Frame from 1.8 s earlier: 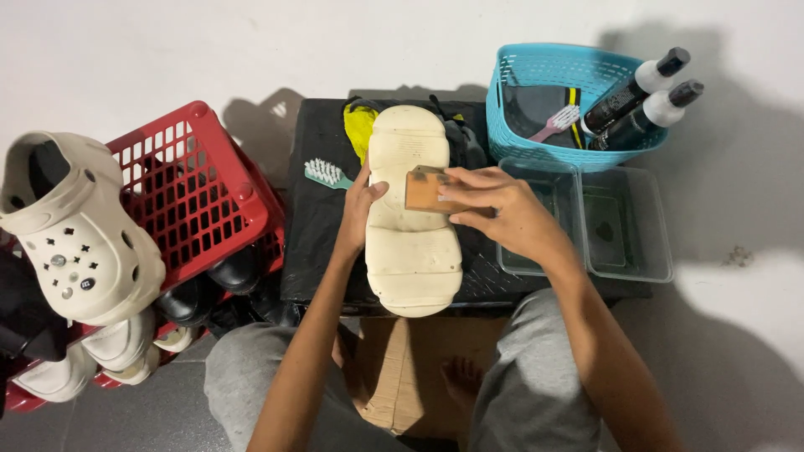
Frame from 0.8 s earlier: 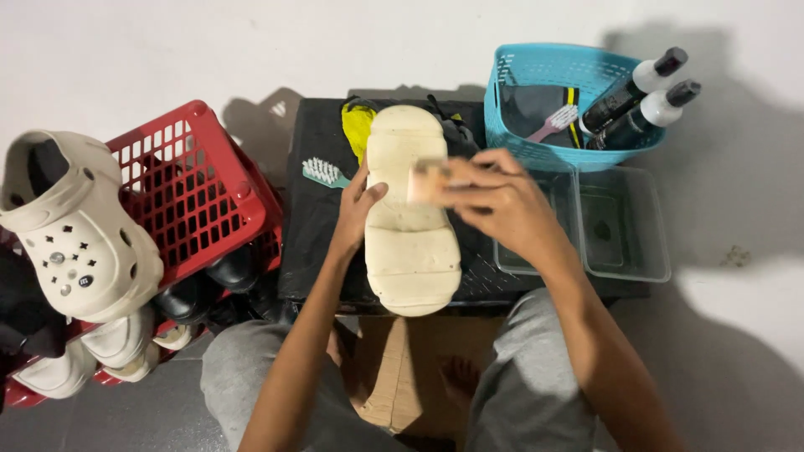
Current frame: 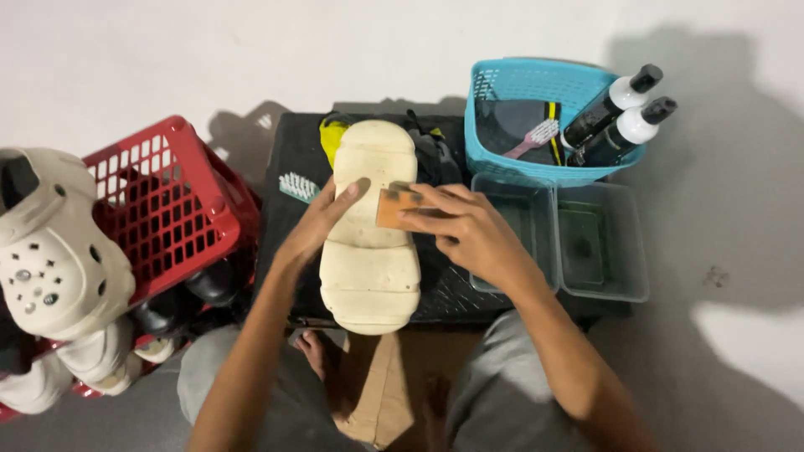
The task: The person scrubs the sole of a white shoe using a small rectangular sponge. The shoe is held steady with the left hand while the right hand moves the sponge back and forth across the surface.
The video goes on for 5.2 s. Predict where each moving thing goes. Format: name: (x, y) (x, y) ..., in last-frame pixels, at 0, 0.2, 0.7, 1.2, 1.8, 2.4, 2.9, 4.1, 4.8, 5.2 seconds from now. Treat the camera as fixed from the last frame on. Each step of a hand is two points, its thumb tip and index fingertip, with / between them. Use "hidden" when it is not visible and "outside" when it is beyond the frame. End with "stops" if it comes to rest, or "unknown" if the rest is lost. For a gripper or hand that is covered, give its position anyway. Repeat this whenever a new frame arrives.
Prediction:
orange rectangular scrubbing brush: (427, 211) (427, 211) (422, 212) (419, 210) (436, 196) (437, 198) (443, 197) (431, 213) (433, 205) (444, 201)
left hand: (352, 186)/(345, 165) (361, 189)/(350, 161) (356, 156)/(355, 154) (366, 142)/(365, 144) (356, 156)/(355, 156) (359, 153)/(359, 158) (363, 152)/(361, 156) (361, 154)/(361, 161) stops
right hand: (438, 227)/(400, 209) (437, 233)/(392, 218) (433, 229)/(401, 205) (428, 234)/(401, 212) (444, 216)/(422, 200) (437, 213)/(418, 208) (437, 217)/(411, 212) (427, 238)/(399, 225) (427, 223)/(401, 215) (436, 218)/(409, 214)

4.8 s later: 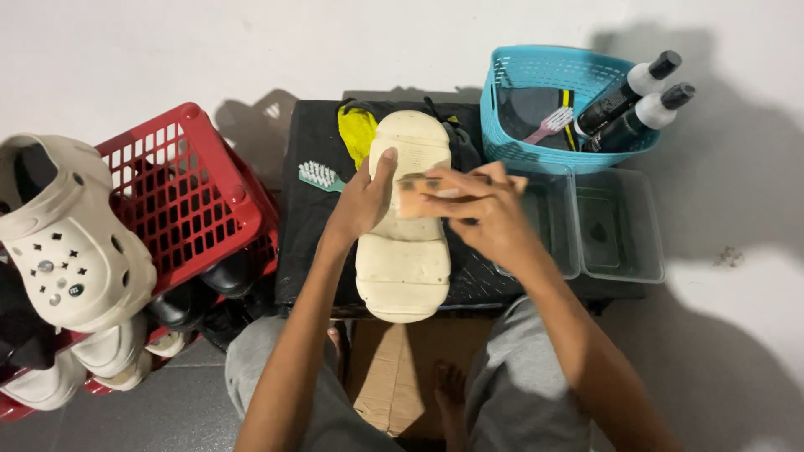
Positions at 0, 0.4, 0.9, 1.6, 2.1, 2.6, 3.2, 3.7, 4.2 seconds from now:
right hand: (452, 213)/(426, 205) (461, 208)/(435, 204) (457, 221)/(436, 207) (451, 220)/(433, 198) (441, 234)/(430, 209) (441, 234)/(440, 183) (440, 234)/(438, 196) (450, 231)/(438, 208) (451, 223)/(442, 199)

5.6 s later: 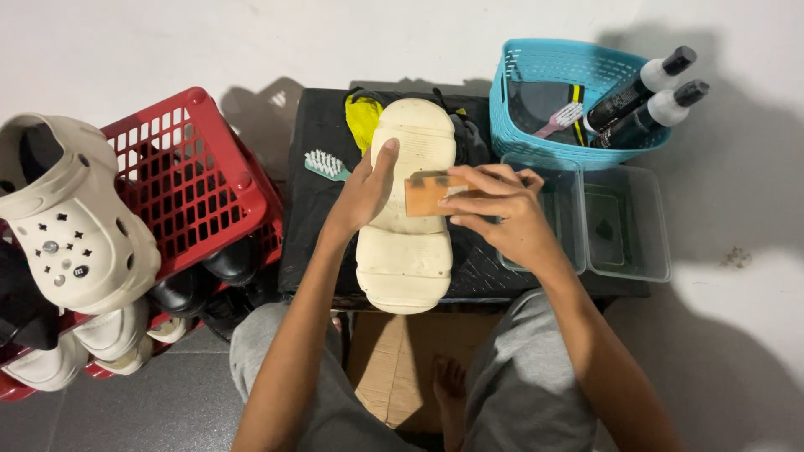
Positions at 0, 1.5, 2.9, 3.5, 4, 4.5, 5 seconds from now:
orange rectangular scrubbing brush: (462, 195) (466, 192) (482, 181) (485, 181) (473, 194) (474, 185) (465, 197)
left hand: (398, 132)/(387, 139) (397, 133)/(388, 140) (396, 129)/(388, 140) (389, 130)/(382, 139) (385, 145)/(399, 134) (394, 127)/(382, 127) (396, 132)/(384, 129)
right hand: (447, 217)/(443, 202) (454, 218)/(446, 198) (470, 194)/(452, 193) (473, 200)/(452, 188) (474, 211)/(443, 203) (469, 200)/(445, 205) (453, 221)/(433, 203)

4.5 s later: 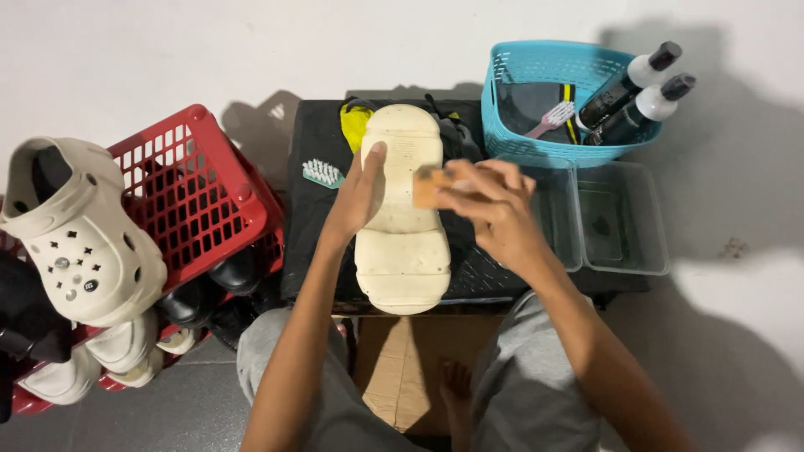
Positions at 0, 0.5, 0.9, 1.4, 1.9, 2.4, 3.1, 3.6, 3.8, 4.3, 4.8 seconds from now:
orange rectangular scrubbing brush: (470, 188) (460, 200) (469, 190) (460, 213) (451, 205) (449, 210) (453, 210) (446, 203) stops
left hand: (389, 135)/(379, 135) (391, 139)/(381, 136) (389, 137)/(379, 140) (393, 143)/(382, 143) (385, 142)/(376, 146) (384, 144)/(377, 148) (365, 144)/(382, 148) (377, 151)/(368, 154) (380, 150)/(373, 147) (384, 154)/(385, 150) (383, 152)/(383, 148)
right hand: (466, 203)/(442, 209) (450, 224)/(429, 207) (456, 201)/(439, 196) (461, 230)/(440, 219) (448, 229)/(435, 201) (442, 237)/(429, 205) (450, 230)/(433, 216) (446, 221)/(430, 208) (446, 218)/(433, 203) (437, 220)/(421, 197) (436, 221)/(425, 197)

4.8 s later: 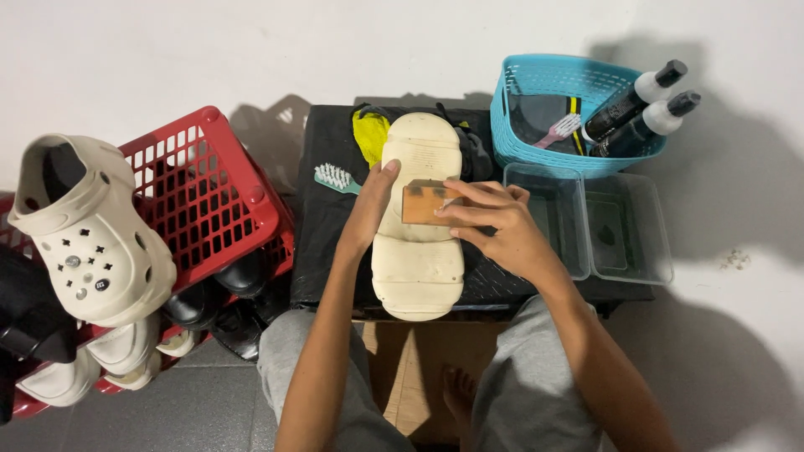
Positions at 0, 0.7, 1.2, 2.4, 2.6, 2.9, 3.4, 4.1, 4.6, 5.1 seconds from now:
orange rectangular scrubbing brush: (457, 205) (454, 206) (453, 205) (446, 208) (445, 209) (445, 212) (461, 194) (451, 203) (448, 208) (440, 193)
left hand: (398, 156)/(394, 152) (394, 157)/(393, 155) (392, 157)/(391, 154) (395, 154)/(391, 151) (394, 156)/(389, 153) (395, 157)/(390, 152) (384, 145)/(390, 146) (394, 148)/(391, 146) (386, 152)/(386, 147) (374, 158)/(389, 149)
right hand: (449, 226)/(439, 201) (446, 231)/(441, 205) (446, 232)/(440, 198) (440, 235)/(440, 196) (441, 236)/(435, 192) (441, 237)/(438, 201) (445, 217)/(429, 212) (442, 227)/(422, 221) (440, 234)/(416, 223) (437, 214)/(421, 192)

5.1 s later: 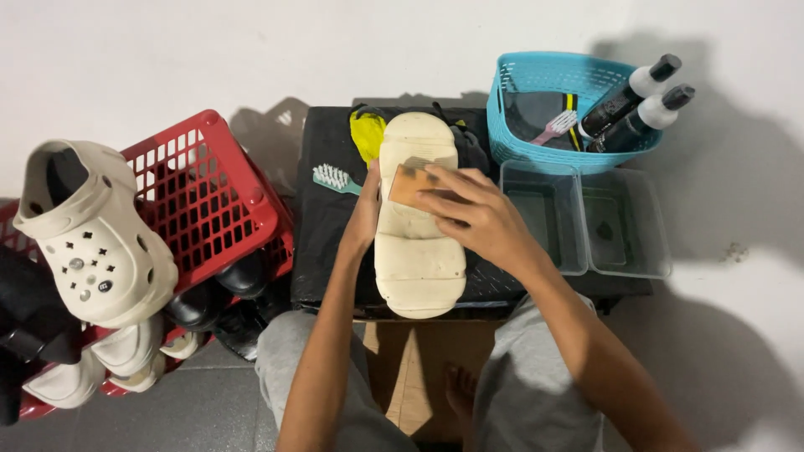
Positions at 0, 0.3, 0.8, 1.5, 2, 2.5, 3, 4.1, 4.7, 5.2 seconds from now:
orange rectangular scrubbing brush: (438, 191) (439, 186) (436, 193) (439, 199) (445, 185) (435, 211) (430, 216) (452, 194) (486, 198) (473, 195)
left hand: (373, 157)/(389, 149) (374, 161)/(392, 149) (375, 168)/(389, 151) (375, 168)/(389, 151) (377, 168)/(390, 151) (370, 171)/(382, 156) (362, 172)/(374, 157) (363, 164)/(386, 167) (374, 163)/(406, 170) (364, 167)/(390, 171)
right hand: (436, 212)/(419, 189) (434, 207)/(413, 196) (437, 216)/(426, 184) (427, 224)/(426, 195) (430, 198)/(435, 164) (424, 238)/(416, 216) (404, 241)/(410, 217) (437, 220)/(422, 204) (466, 225)/(455, 211) (452, 221)/(446, 209)

